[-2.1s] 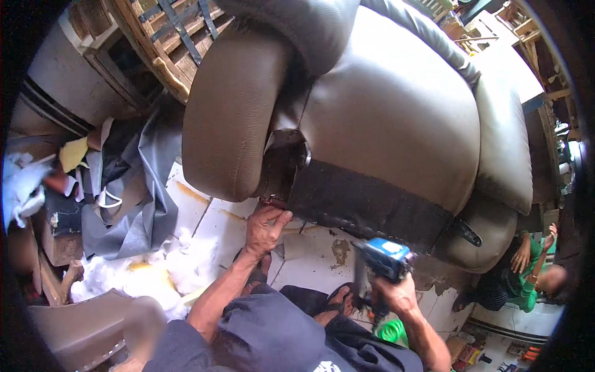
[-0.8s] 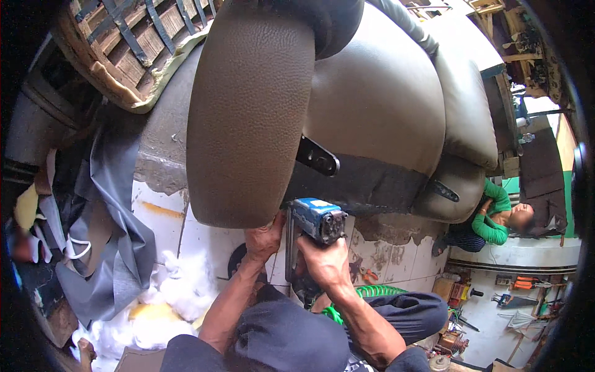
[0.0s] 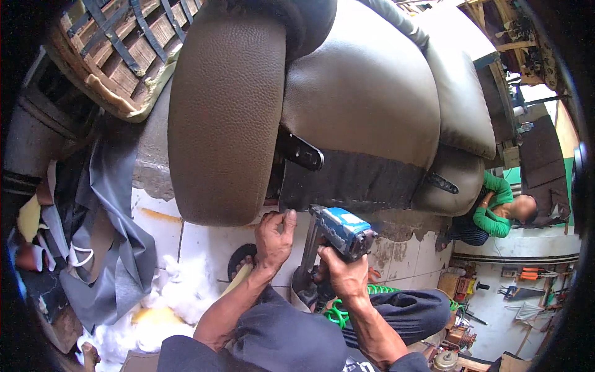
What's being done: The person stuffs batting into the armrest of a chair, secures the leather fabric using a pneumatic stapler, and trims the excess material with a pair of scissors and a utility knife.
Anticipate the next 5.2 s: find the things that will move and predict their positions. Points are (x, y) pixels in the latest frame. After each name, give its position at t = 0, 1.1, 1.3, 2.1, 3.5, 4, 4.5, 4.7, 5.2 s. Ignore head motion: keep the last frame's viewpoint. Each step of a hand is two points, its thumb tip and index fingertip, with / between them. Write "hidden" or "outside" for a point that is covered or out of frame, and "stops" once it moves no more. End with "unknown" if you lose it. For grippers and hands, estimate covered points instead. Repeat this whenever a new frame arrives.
blue pneumatic stapler: (338, 236) (340, 225) (365, 233) (447, 251) (406, 252) (356, 247) (355, 248) (353, 249) (360, 251)
left hand: (291, 214)/(291, 223) (306, 212)/(304, 223) (306, 217)/(305, 211) (344, 276)/(353, 256) (370, 256)/(366, 236) (340, 269)/(322, 260) (339, 271)/(322, 259) (339, 270)/(320, 260) (343, 268)/(331, 257)
right hand: (322, 248)/(322, 246) (329, 234)/(330, 239) (353, 248)/(353, 248) (431, 258)/(430, 249) (401, 263)/(399, 252) (396, 255)/(395, 253) (419, 261)/(421, 258) (431, 259)/(434, 255) (420, 252)/(421, 250)

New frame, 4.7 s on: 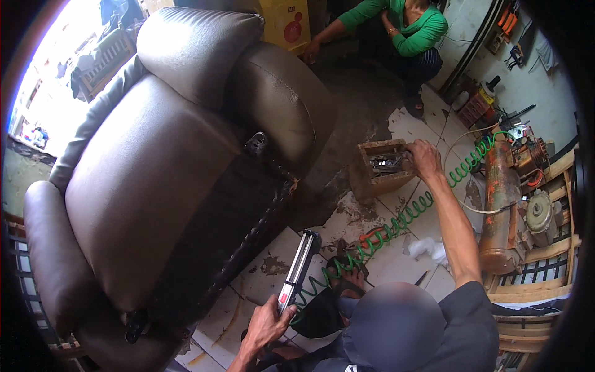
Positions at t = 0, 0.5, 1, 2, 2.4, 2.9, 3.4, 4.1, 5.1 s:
blue pneumatic stapler: (299, 270) (303, 267) (297, 270) (285, 262) (314, 227) (299, 225) (337, 151) (265, 163) (223, 231)
brown leather armchair: (158, 191) (158, 191) (158, 191) (158, 191) (158, 191) (158, 191) (148, 184) (129, 177) (119, 214)
strip of staples: (383, 166) (356, 196) (301, 240) hidden hidden hidden hidden hidden hidden
left hand: (296, 307)/(280, 308) (295, 305)/(284, 300) (295, 300)/(284, 297) (290, 288)/(282, 285) (289, 296)/(294, 265) (221, 267)/(228, 247) outside (89, 337)/(76, 342) (175, 289)/(186, 289)
right hand: (408, 155)/(406, 147) (362, 197)/(363, 191) (319, 241)/(318, 237) (305, 255)/(310, 245) (353, 189)/(320, 200) (340, 210)/(302, 225) (336, 178)/(332, 160) (274, 175)/(269, 154) (231, 253)/(229, 239)

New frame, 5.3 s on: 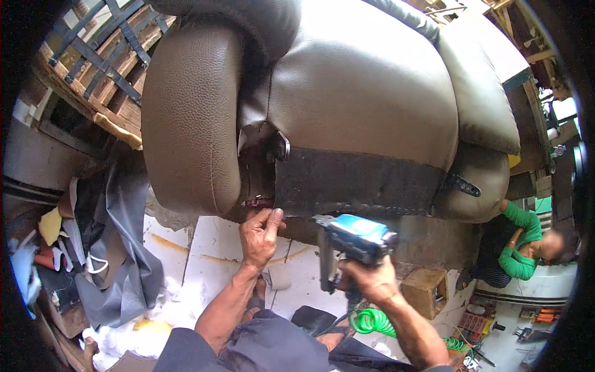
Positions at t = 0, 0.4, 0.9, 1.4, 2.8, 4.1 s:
blue pneumatic stapler: (353, 242) (304, 238) (294, 235) (307, 239) (340, 232) (355, 275)
left hand: (280, 210)/(283, 221) (272, 215)/(276, 221) (270, 222)/(275, 220) (276, 214)/(277, 218) (298, 212)/(301, 213) (247, 161)/(250, 153)
right hand: (343, 263)/(344, 259) (289, 252)/(296, 244) (277, 246)/(285, 242) (287, 250)/(296, 247) (326, 239)/(328, 238) (312, 245)/(320, 232)

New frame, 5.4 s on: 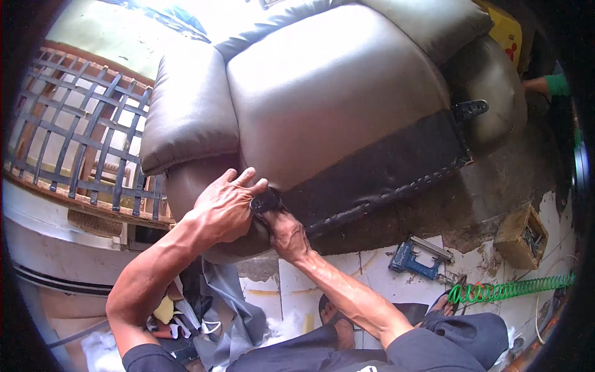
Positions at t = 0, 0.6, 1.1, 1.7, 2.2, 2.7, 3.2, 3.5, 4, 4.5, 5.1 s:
left hand: (240, 213)/(258, 188) (230, 206)/(238, 196) (235, 199)/(240, 190) (232, 210)/(245, 204) (237, 216)/(244, 209) (236, 220)/(238, 217) (239, 223)/(241, 219) (242, 225)/(245, 220) (249, 223)/(251, 217) (257, 218)/(259, 211) (246, 228)/(250, 221)
right hand: (271, 223)/(263, 213) (267, 218)/(264, 208) (272, 222)/(272, 215) (277, 230)/(261, 212) (274, 233)/(266, 220) (277, 234)/(269, 216) (272, 230)/(271, 226) (276, 238)/(274, 231) (276, 236)/(272, 226) (281, 234)/(274, 224) (278, 238)/(270, 226)

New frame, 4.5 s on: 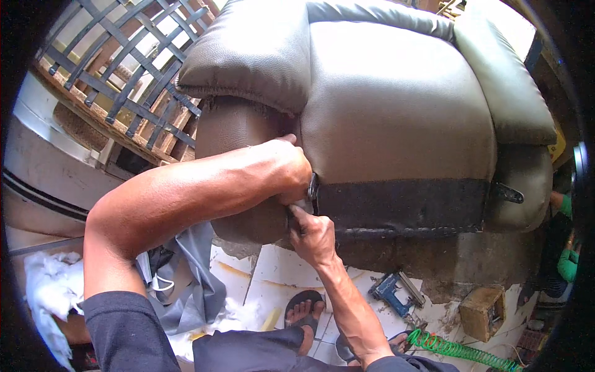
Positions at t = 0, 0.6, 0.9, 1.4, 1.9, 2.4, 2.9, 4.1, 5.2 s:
blue pneumatic stapler: (396, 294) (396, 294) (396, 294) (396, 294) (391, 293) (307, 226) (328, 243) (340, 221) (325, 221)
left hand: (278, 197)/(280, 189) (264, 204)/(268, 196) (268, 196)/(267, 188) (269, 201)/(273, 188) (278, 205)/(285, 190) (275, 204)/(284, 188) (279, 204)/(286, 191) (263, 196)/(266, 190) (279, 207)/(280, 194)
right hand: (293, 223)/(290, 210) (289, 226)/(286, 210) (299, 231)/(294, 205) (374, 287)/(379, 275) (379, 302)/(392, 284) (301, 248)/(311, 229) (319, 259)/(323, 259) (331, 243)/(319, 239) (316, 244)/(317, 254)

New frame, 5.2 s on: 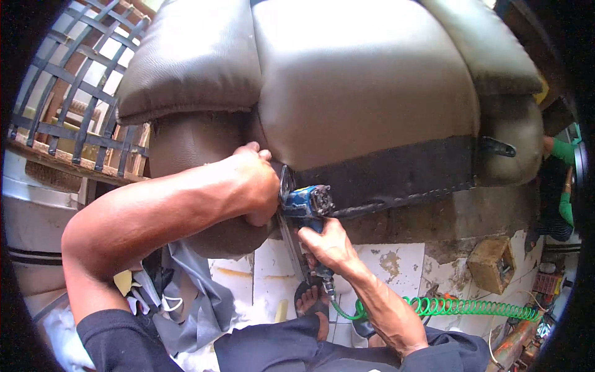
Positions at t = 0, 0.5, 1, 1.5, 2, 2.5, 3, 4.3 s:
blue pneumatic stapler: (306, 209) (298, 221) (297, 212) (330, 232) (310, 215) (305, 216) (316, 223) (387, 266)
left hand: (256, 206)/(254, 191) (248, 205)/(250, 188) (256, 205)/(257, 194) (228, 166)/(224, 162) (233, 165)/(231, 158) (230, 165)/(234, 163) (234, 151)/(231, 149) (308, 198)/(301, 189)
right hand: (304, 234)/(307, 243) (297, 237)/(304, 231) (300, 233)/(308, 225) (323, 245)/(318, 248) (305, 229)/(289, 222) (300, 240)/(285, 231) (320, 241)/(315, 242) (280, 110)/(276, 78)

